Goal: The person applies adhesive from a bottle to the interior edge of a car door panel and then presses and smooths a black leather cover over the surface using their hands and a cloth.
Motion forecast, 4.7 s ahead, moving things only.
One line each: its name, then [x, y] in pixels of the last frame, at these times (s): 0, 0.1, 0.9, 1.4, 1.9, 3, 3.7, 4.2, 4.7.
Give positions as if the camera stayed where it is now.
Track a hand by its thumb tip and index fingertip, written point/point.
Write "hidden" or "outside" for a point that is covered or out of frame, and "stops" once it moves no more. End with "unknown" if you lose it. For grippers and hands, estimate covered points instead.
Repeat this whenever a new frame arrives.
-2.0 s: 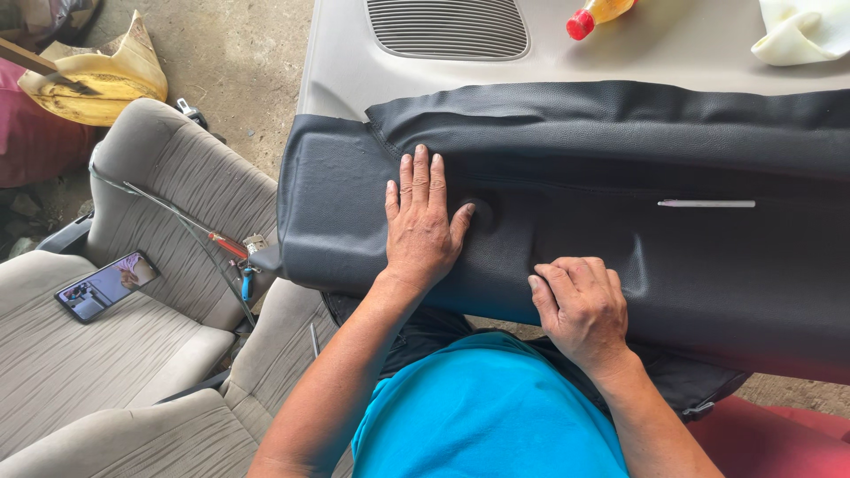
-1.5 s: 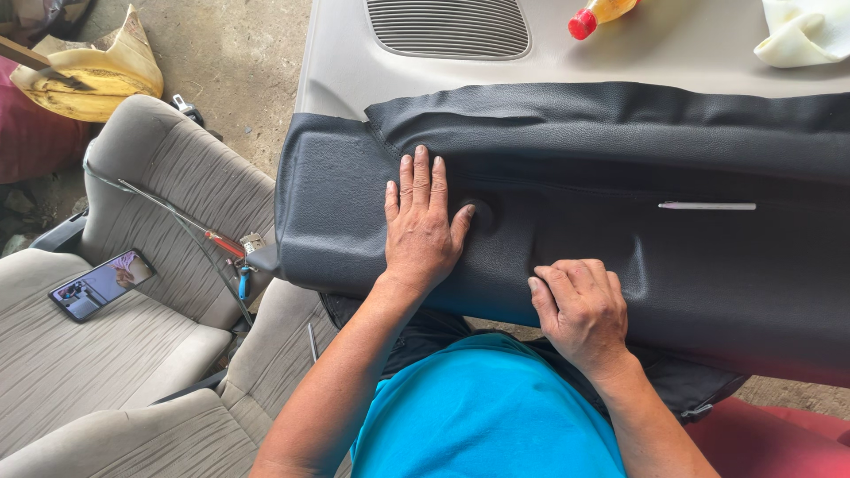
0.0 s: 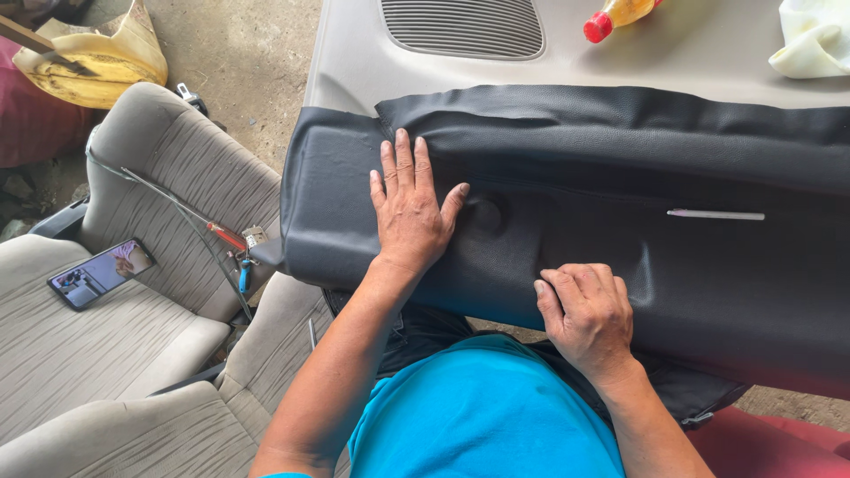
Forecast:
black leather cover: [595, 223] [595, 223] [595, 223] [595, 223] [596, 229] [573, 252] [579, 263] stops
left hand: [465, 188]/[418, 142] [461, 182]/[414, 138] [452, 168]/[412, 120] [421, 126]/[422, 89] [417, 147]/[413, 129] [433, 187]/[428, 159] [429, 194]/[436, 169] [430, 196]/[433, 177] [430, 196]/[431, 180]
right hand: [537, 282]/[544, 277] [538, 283]/[544, 277] [538, 286]/[543, 280] [541, 287]/[545, 283] [541, 285]/[547, 280] [480, 175]/[462, 162] [479, 180]/[458, 161] [473, 191]/[460, 177] [470, 191]/[459, 178]

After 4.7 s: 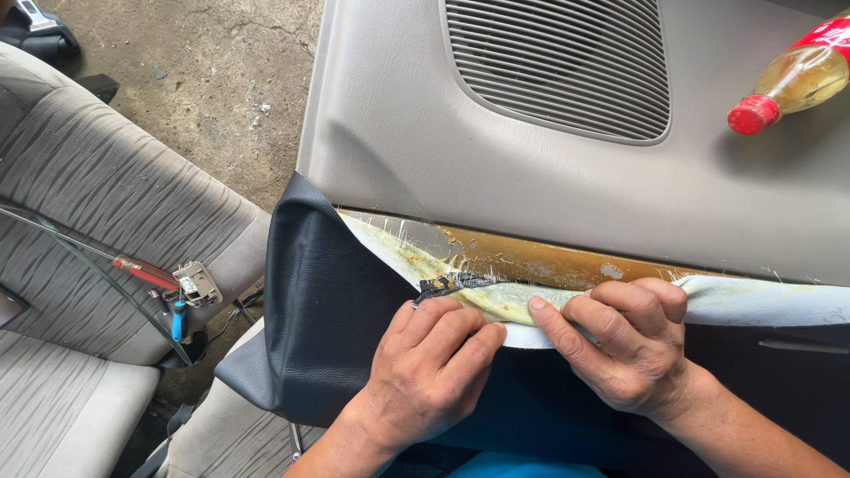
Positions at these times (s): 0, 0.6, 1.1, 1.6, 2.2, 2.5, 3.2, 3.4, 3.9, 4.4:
black leather cover: [631, 376] [628, 368] [627, 364] [637, 370] [634, 360] [636, 370] [622, 358] [628, 356] [630, 367] [628, 368]
Coca-Cola bottle of yellow adhesive: [821, 60] [821, 60] [821, 60] [821, 60] [820, 154] [819, 234] [395, 319] [385, 329] [483, 352] [439, 360]
left hand: [492, 344]/[498, 325] [475, 357]/[468, 333] [487, 310]/[479, 275] [470, 327]/[464, 292] [476, 319]/[479, 280] [475, 326]/[490, 289] [468, 322]/[479, 277] stops
right hand: [540, 325]/[530, 310] [553, 341]/[543, 328] [548, 358]/[538, 341] [784, 239]/[813, 240] unknown

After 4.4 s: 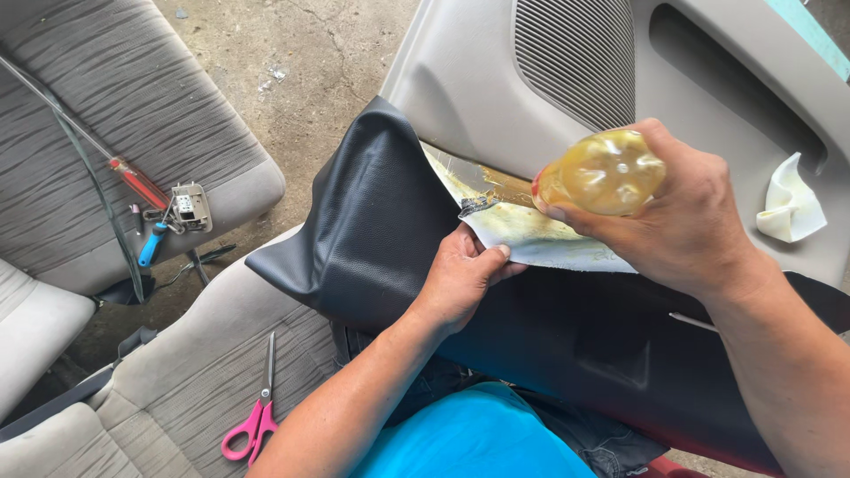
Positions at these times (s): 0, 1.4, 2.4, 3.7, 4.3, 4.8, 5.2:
black leather cover: [584, 325] [587, 311] [598, 319] [607, 317] [608, 322] [618, 330] [623, 324]
Coca-Cola bottle of yellow adhesive: [600, 175] [638, 178] [636, 167] [615, 168] [644, 199] [648, 222] [803, 114]
left hand: [505, 246]/[510, 217] [502, 244]/[504, 212] [511, 248]/[519, 222] [512, 251]/[522, 229] [511, 249]/[520, 226] [503, 253]/[506, 230] [499, 261]/[502, 242]
right hand: [544, 210]/[582, 165] [586, 215]/[618, 154] [587, 195]/[613, 142] [574, 210]/[609, 151] [590, 225]/[639, 172] [613, 245]/[681, 193] [748, 136]/[739, 123]

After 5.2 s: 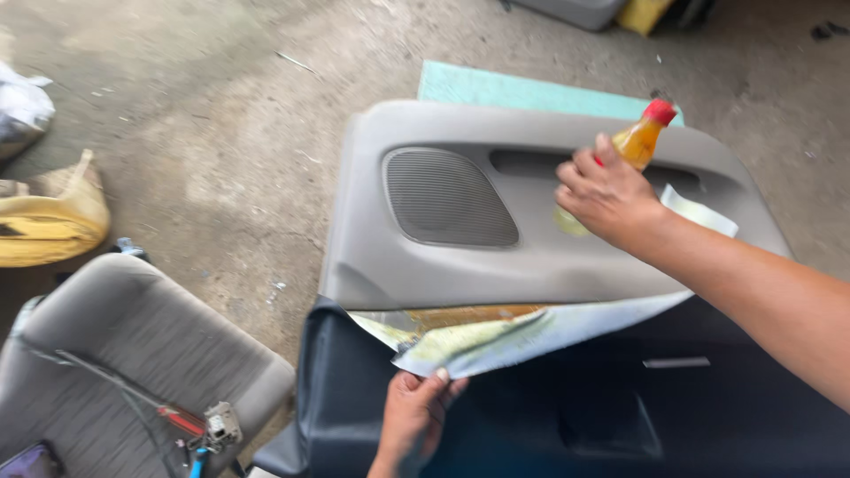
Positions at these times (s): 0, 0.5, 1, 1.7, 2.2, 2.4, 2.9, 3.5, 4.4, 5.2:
black leather cover: [578, 388] [579, 370] [592, 367] [584, 365] [589, 373] [583, 379] [555, 386] [545, 393] [522, 406] [529, 410]
Coca-Cola bottle of yellow adhesive: [614, 166] [584, 183] [588, 167] stops
white cloth: [699, 215] [699, 215] [699, 215] [691, 197] [716, 182] [679, 214] [694, 258] [520, 290] [406, 324] [388, 330]
right hand: [584, 198]/[574, 190] [590, 203]/[564, 190] [694, 188]/[694, 149] [687, 214]/[699, 193] [731, 196]/[727, 173] [707, 234]/[710, 190] [698, 288]/[695, 255] [568, 307]/[515, 281] [442, 331]/[396, 314] [426, 344]/[384, 324]

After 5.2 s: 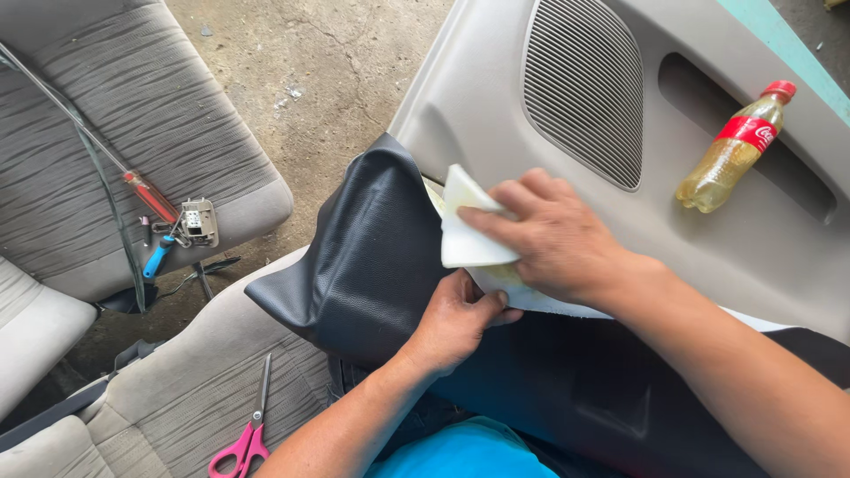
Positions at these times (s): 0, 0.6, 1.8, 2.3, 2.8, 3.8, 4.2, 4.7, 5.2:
black leather cover: [584, 368] [580, 361] [578, 359] [580, 364] [587, 368] [591, 360] [597, 368] [621, 361] [630, 361]
white cloth: [474, 223] [633, 269] [480, 222] [520, 214] [526, 240] [570, 226] [613, 228] [787, 241] [760, 238]
left hand: [506, 288]/[515, 273] [505, 288]/[519, 263] [504, 288]/[519, 277] [504, 287]/[520, 270] [504, 287]/[519, 270] [499, 282]/[514, 263] [499, 279]/[506, 264] [499, 281]/[499, 263] [505, 281]/[500, 269]
right hand: [509, 257]/[471, 214] [619, 267]/[614, 248] [497, 251]/[470, 210] [550, 251]/[520, 217] [534, 267]/[530, 242] [605, 272]/[561, 242] [665, 300]/[646, 268] [831, 285]/outside [775, 262]/[827, 263]

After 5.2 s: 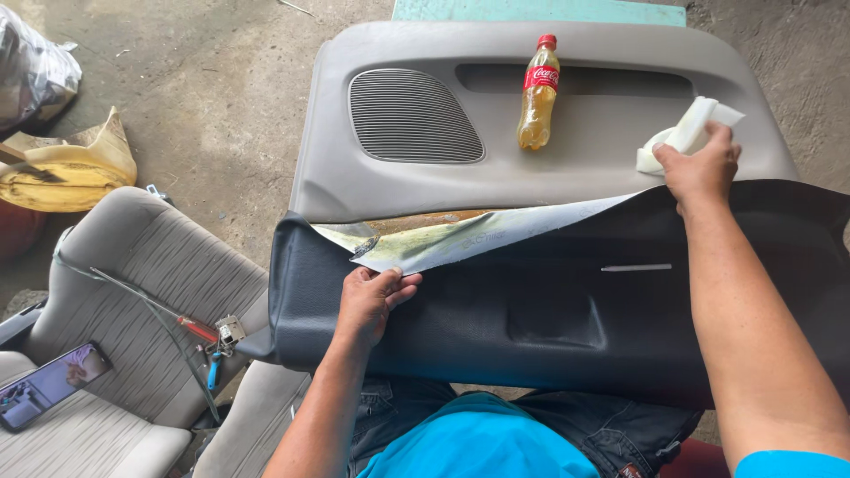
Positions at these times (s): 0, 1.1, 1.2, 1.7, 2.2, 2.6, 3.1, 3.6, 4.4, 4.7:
black leather cover: [547, 292] [559, 298] [558, 299] [555, 294] [532, 297] [495, 291] [481, 282] [482, 286] [488, 290] [490, 293]
white cloth: [685, 137] [637, 135] stops
left hand: [397, 268]/[400, 263] [402, 267]/[404, 272] [401, 266]/[405, 271] [397, 267]/[400, 272] [388, 272]/[393, 277] [386, 275]/[396, 280] [385, 273]/[397, 281] [384, 278]/[394, 283] stops
right hand: [656, 150]/[709, 126] [478, 333]/[483, 333] [477, 332]/[482, 332] [476, 331]/[479, 334] [527, 335]/[531, 333] [519, 331]/[523, 329] [522, 337]/[526, 337] [523, 344]/[528, 343] [519, 342]/[525, 341] [513, 335]/[517, 333]

